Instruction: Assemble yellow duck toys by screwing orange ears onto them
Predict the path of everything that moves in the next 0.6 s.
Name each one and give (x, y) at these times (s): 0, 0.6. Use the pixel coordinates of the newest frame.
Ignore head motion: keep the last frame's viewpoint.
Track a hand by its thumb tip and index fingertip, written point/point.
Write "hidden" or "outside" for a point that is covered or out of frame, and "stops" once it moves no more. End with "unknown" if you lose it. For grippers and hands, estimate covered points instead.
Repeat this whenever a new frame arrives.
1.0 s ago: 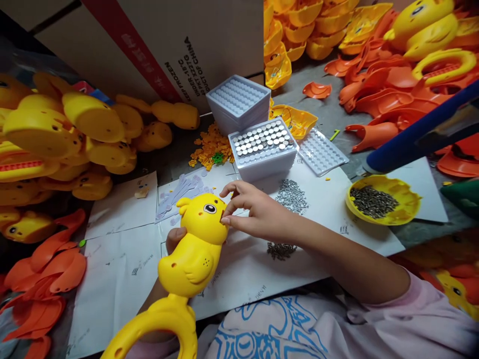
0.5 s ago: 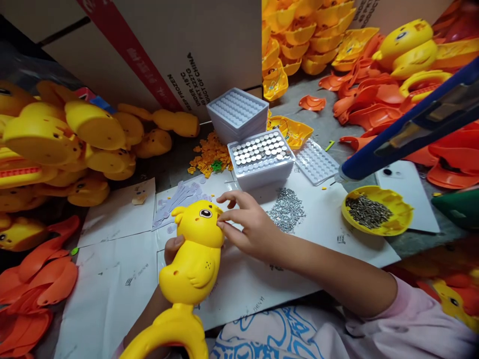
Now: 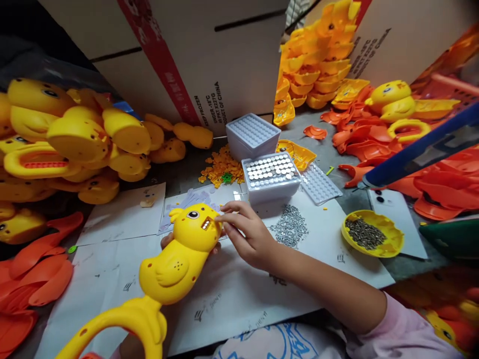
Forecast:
yellow duck toy with ring handle: (177, 274) (142, 273)
right hand: (222, 224)/(212, 218) (213, 199)/(217, 192)

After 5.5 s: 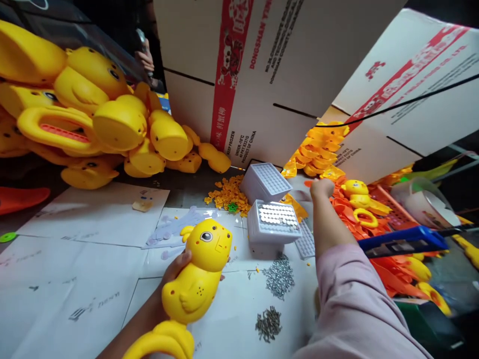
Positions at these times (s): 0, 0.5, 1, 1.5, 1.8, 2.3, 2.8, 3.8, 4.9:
yellow duck toy with ring handle: (191, 289) (210, 326) (211, 329) (219, 338) (225, 344) (227, 348) (229, 353) outside (175, 356)
orange curved plastic ear piece: (309, 183) (274, 229) (259, 250) (250, 246) (257, 257) (255, 254) (253, 256) (259, 263) (207, 237)
left hand: (189, 253)/(216, 252) (222, 285)/(232, 270) (224, 291)/(232, 266) (232, 306)/(236, 267) (248, 323)/(223, 246) (251, 322)/(229, 260) (253, 328)/(228, 261) (251, 336)/(234, 280) (188, 314)/(189, 259)
right hand: (309, 166)/(311, 166) (285, 249)/(282, 234) (266, 267)/(259, 264) (253, 270)/(255, 259) (257, 264)/(253, 243) (256, 261)/(256, 245) (254, 267)/(252, 248) (249, 308)/(244, 311) (265, 273)/(258, 278)

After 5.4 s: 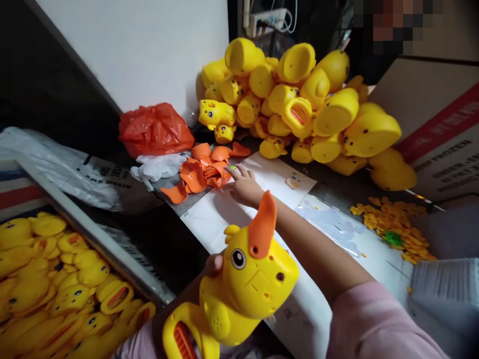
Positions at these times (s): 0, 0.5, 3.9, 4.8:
yellow duck toy with ring handle: (312, 293) (277, 277) (382, 329) (380, 328)
orange curved plastic ear piece: (358, 217) (307, 198) (390, 261) (384, 258)
orange curved plastic ear piece: (219, 176) (413, 264) (411, 284) (423, 289)
right hand: (232, 191)/(224, 193) (407, 277)/(411, 255) unknown

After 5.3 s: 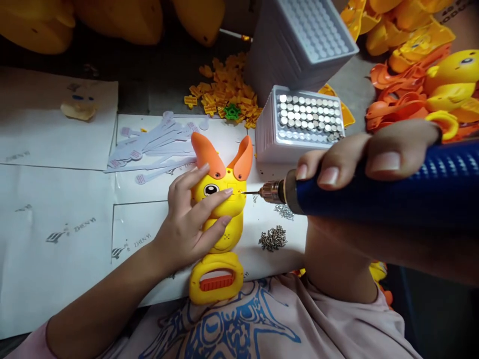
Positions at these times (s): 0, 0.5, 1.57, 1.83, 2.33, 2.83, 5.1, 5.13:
yellow duck toy with ring handle: (223, 229) (222, 229) (222, 230) (223, 234) (231, 237) (233, 250) (232, 261) (232, 261)
orange curved plastic ear piece: (208, 156) (209, 155) (210, 153) (212, 157) (225, 164) (215, 177) (223, 184) (223, 184)
orange curved plastic ear piece: (242, 160) (242, 159) (243, 159) (246, 163) (257, 171) (252, 183) (256, 186) (256, 186)
blue electric screwdriver: hidden (374, 187) hidden hidden hidden (427, 166) hidden hidden
left hand: (220, 214)/(231, 193) (222, 214)/(229, 195) (223, 211)/(234, 194) (225, 215)/(234, 191) (230, 185)/(218, 146) (225, 202)/(214, 149) (235, 199)/(222, 160) (235, 199)/(222, 160)

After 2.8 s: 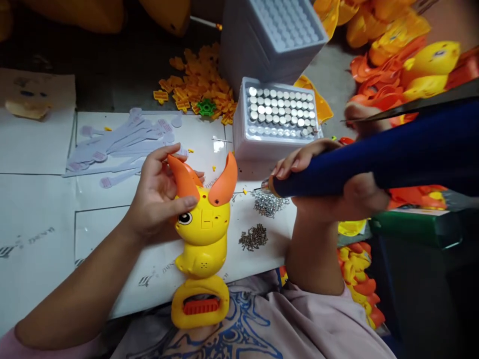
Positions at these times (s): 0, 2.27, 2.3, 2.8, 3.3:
yellow duck toy with ring handle: (203, 254) (202, 266) (203, 266) (208, 266) (207, 270)
orange curved plastic ear piece: (184, 178) (193, 185) (193, 185) (194, 185) (194, 190)
blue electric screwdriver: (378, 162) hidden hidden hidden (370, 187)
left hand: (197, 204)/(182, 149) (205, 201)/(192, 160) (205, 201)/(192, 160) (209, 204)/(195, 161) (207, 208)/(193, 166)

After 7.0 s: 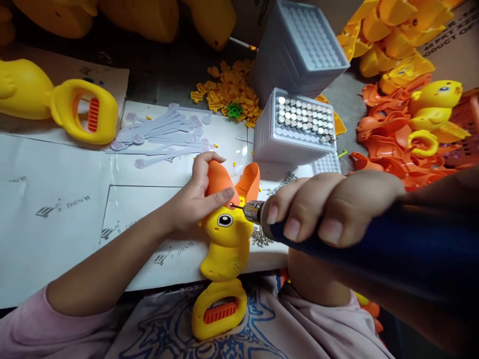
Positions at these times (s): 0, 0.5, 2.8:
yellow duck toy with ring handle: (226, 255) (225, 255) (216, 253)
orange curved plastic ear piece: (216, 184) (206, 187) (247, 180)
orange curved plastic ear piece: (243, 180) (235, 178) (221, 177)

